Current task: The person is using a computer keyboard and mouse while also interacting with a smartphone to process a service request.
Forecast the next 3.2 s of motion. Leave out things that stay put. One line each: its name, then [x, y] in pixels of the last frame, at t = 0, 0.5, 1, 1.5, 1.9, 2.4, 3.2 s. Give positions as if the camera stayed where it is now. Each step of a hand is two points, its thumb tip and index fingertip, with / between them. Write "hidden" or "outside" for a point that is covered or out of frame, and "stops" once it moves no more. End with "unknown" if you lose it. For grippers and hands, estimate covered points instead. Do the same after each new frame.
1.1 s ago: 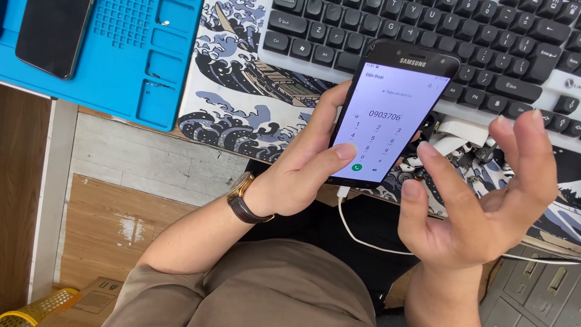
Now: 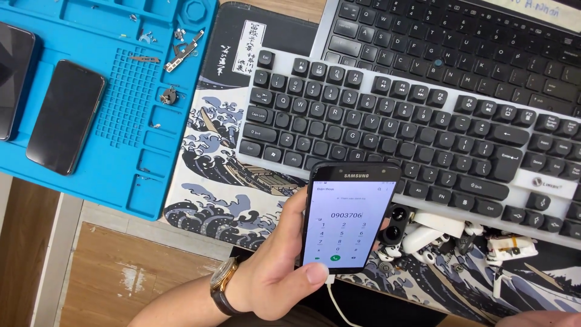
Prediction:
black Samsung smartphone with white cable: [346, 219] [332, 232] [328, 230] [332, 236] [342, 231] [348, 230] [317, 242]
left hand: [322, 263]/[333, 183] [312, 279]/[323, 189] [311, 278]/[319, 190] [312, 278]/[320, 192] [298, 260]/[325, 189] [302, 264]/[331, 189] [221, 274]/[321, 210]

